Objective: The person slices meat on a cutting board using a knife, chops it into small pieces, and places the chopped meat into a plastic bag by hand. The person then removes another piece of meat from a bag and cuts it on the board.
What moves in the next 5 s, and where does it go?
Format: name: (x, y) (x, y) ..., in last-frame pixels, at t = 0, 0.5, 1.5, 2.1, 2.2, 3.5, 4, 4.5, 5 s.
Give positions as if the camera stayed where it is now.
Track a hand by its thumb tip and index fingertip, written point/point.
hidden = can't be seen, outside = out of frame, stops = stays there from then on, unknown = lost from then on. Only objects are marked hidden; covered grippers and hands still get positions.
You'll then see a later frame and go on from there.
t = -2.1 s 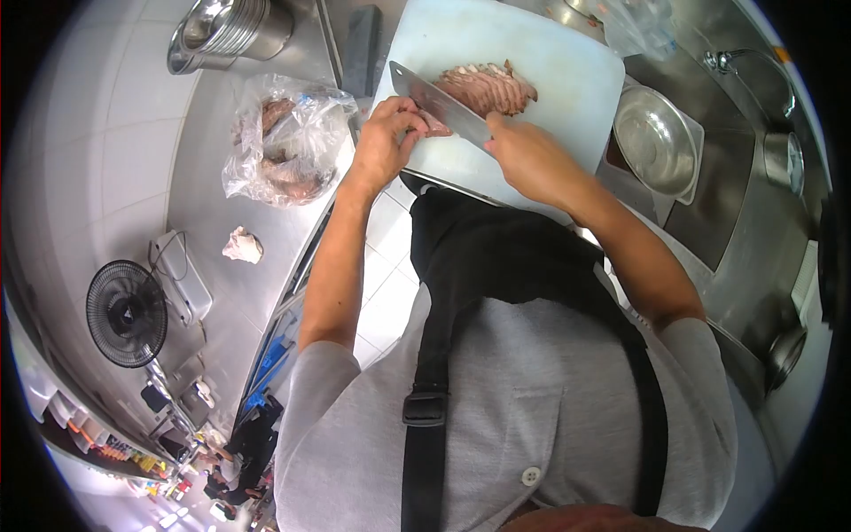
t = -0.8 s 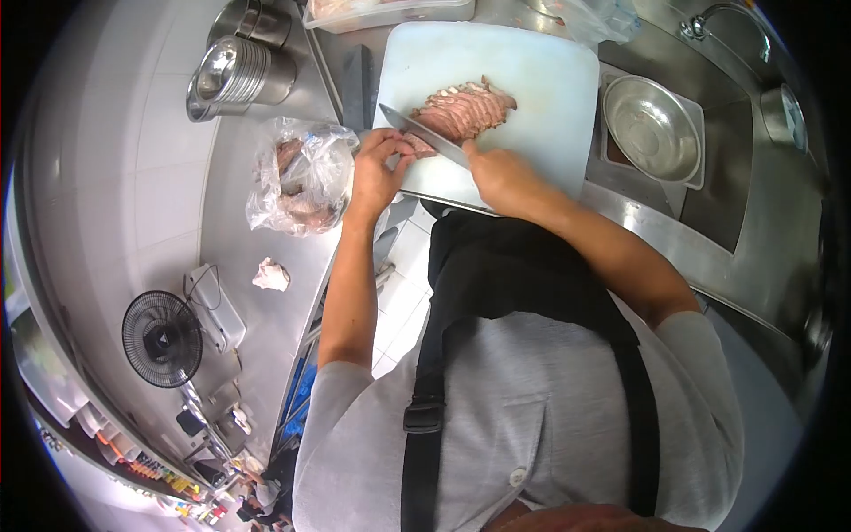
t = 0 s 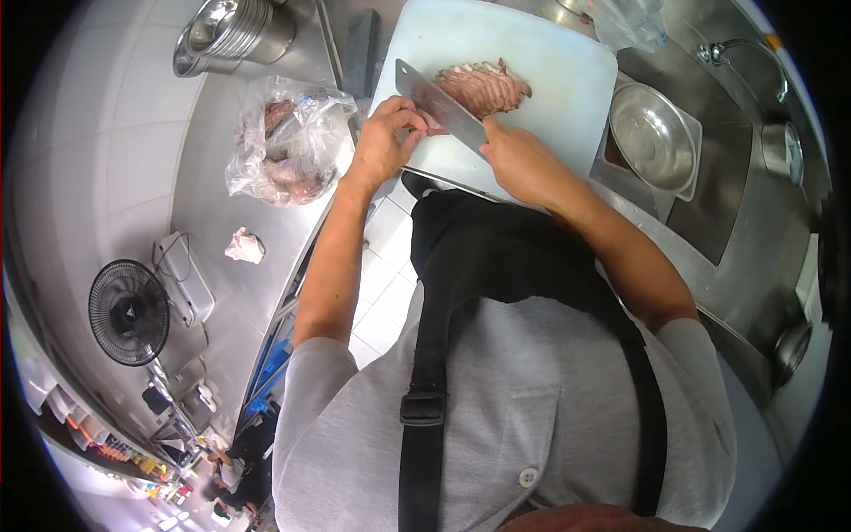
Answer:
steel cleaver with wooden handle: (452, 114) (433, 112) (443, 107) (443, 113) (448, 118) (439, 114) (442, 116) (433, 114) (423, 113)
right hand: (485, 148)/(495, 139) (480, 142)/(478, 135) (480, 139)/(489, 129) (479, 142)/(489, 133) (478, 142)/(488, 133) (478, 143)/(485, 131) (476, 141)/(483, 130) (466, 135)/(472, 122) (464, 135)/(463, 125)

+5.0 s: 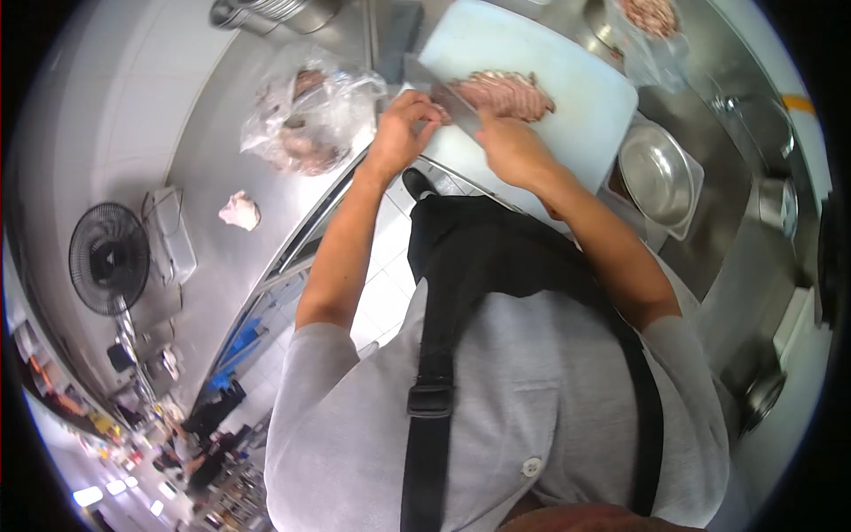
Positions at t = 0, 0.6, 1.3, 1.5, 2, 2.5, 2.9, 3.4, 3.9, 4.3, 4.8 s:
right hand: (489, 134)/(488, 125) (495, 124)/(488, 91) (499, 132)/(499, 111) (499, 137)/(508, 129) (498, 143)/(505, 131) (491, 140)/(498, 129) (487, 138)/(496, 129) (471, 137)/(480, 126) (488, 134)/(496, 124) (491, 138)/(499, 128) (485, 134)/(494, 127)

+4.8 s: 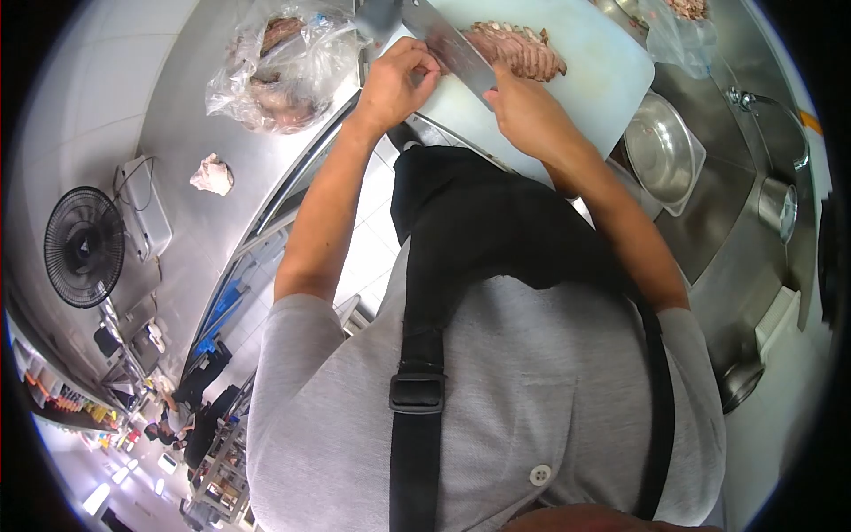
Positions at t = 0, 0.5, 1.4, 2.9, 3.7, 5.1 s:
steel cleaver with wooden handle: (460, 56) (451, 53) (430, 46) (450, 58) (447, 42) (589, 76)
left hand: (435, 73)/(433, 67) (431, 72)/(429, 65) (419, 75)/(419, 66) (431, 72)/(425, 67) (418, 70)/(417, 63) (502, 90)/(479, 28)
right hand: (490, 92)/(500, 85) (478, 86)/(490, 74) (468, 89)/(469, 68) (474, 89)/(489, 79) (472, 75)/(483, 58) (610, 127)/(605, 102)

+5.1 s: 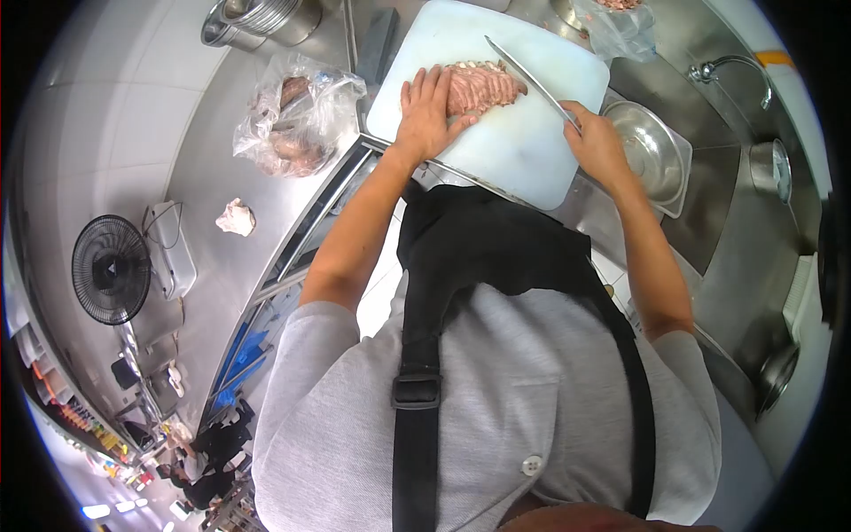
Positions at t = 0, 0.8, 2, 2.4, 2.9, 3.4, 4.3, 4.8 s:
steel cleaver with wooden handle: (540, 86) (537, 55) (516, 56) (528, 42) (518, 63) (582, 75) (636, 142) (605, 116)
sliced pink cooked meat: (473, 88) (467, 84) (468, 81) (482, 80) (471, 82) (457, 77) (515, 79) (515, 79)
left hand: (473, 117)/(445, 68) (501, 98)/(506, 79) (510, 77)/(517, 71) (494, 73)/(498, 67) (502, 86)/(505, 72) (522, 70)/(522, 68) (557, 23)/(548, 21) (522, 43)/(528, 39)
right hand: (568, 125)/(561, 106) (565, 94)/(568, 92) (542, 88)/(550, 92) (551, 73)/(559, 80) (541, 102)/(547, 98) (596, 119)/(603, 120) (623, 191)/(623, 193) (608, 170)/(612, 173)

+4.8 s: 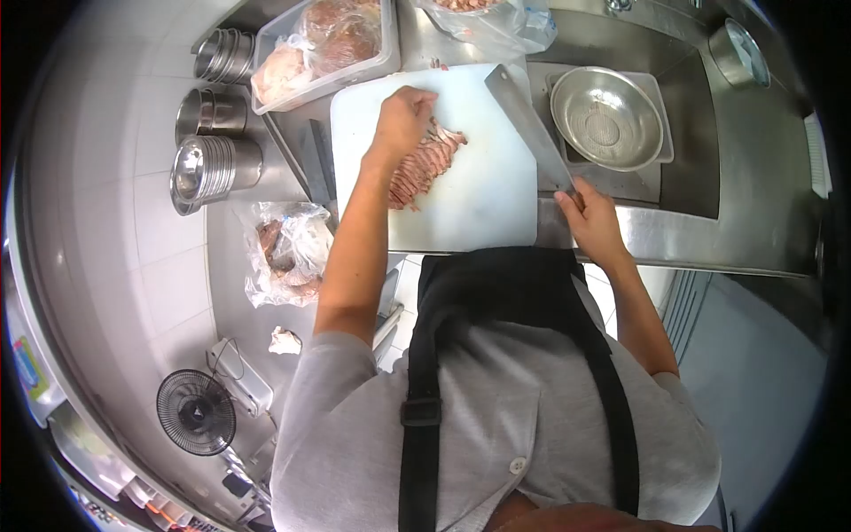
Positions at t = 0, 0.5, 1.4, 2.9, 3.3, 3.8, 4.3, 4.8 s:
steel cleaver with wooden handle: (535, 136) (534, 131) (534, 128) (433, 145) (427, 138) (422, 140) (417, 145) (413, 153)
sliced pink cooked meat: (420, 168) (420, 168) (420, 168) (393, 182) stops
left hand: (426, 101)/(429, 92) (447, 62)/(428, 61) (442, 70)/(440, 64) (418, 172)/(424, 162) (419, 176)/(426, 164) (416, 181)/(419, 169) (416, 182)/(416, 171) (402, 187)/(402, 175)
right hand: (560, 194)/(568, 190) (550, 186)/(559, 176) (555, 184)/(564, 182) (469, 187)/(482, 176) (462, 176)/(474, 164) (456, 176)/(467, 165) (453, 183)/(462, 167) (448, 188)/(460, 175)

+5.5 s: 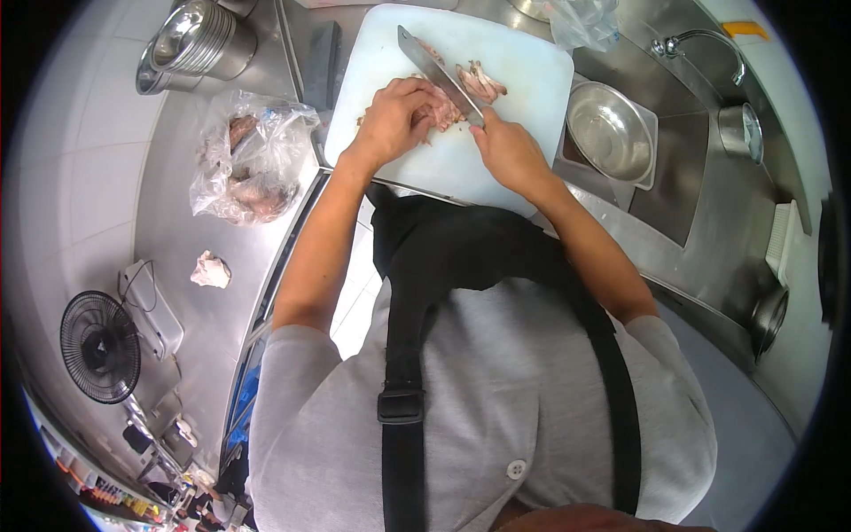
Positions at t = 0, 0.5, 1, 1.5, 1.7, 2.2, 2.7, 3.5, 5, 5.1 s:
steel cleaver with wooden handle: (447, 84) (439, 85) (431, 89) (429, 94) (426, 85) (420, 87) (413, 87) (406, 99) (388, 110) (383, 106)
sliced pink cooked meat: (427, 105) (421, 106) (419, 109) (418, 112) (413, 111) (409, 115) (409, 116) (410, 113) stops
left hand: (428, 121)/(436, 103) (427, 125)/(429, 110) (429, 131)/(427, 113) (426, 132)/(417, 112) (419, 133)/(414, 115) (395, 134)/(401, 117) (393, 134)/(395, 119) (400, 141)/(396, 127) (384, 140)/(380, 131) (377, 142)/(372, 131)
right hand: (475, 131)/(485, 123) (468, 131)/(478, 123) (462, 135)/(473, 128) (459, 138)/(470, 128) (462, 136)/(473, 121) (458, 139)/(470, 126) (450, 141)/(464, 127) (440, 140)/(450, 126) (425, 147)/(438, 138) (424, 146)/(437, 136)

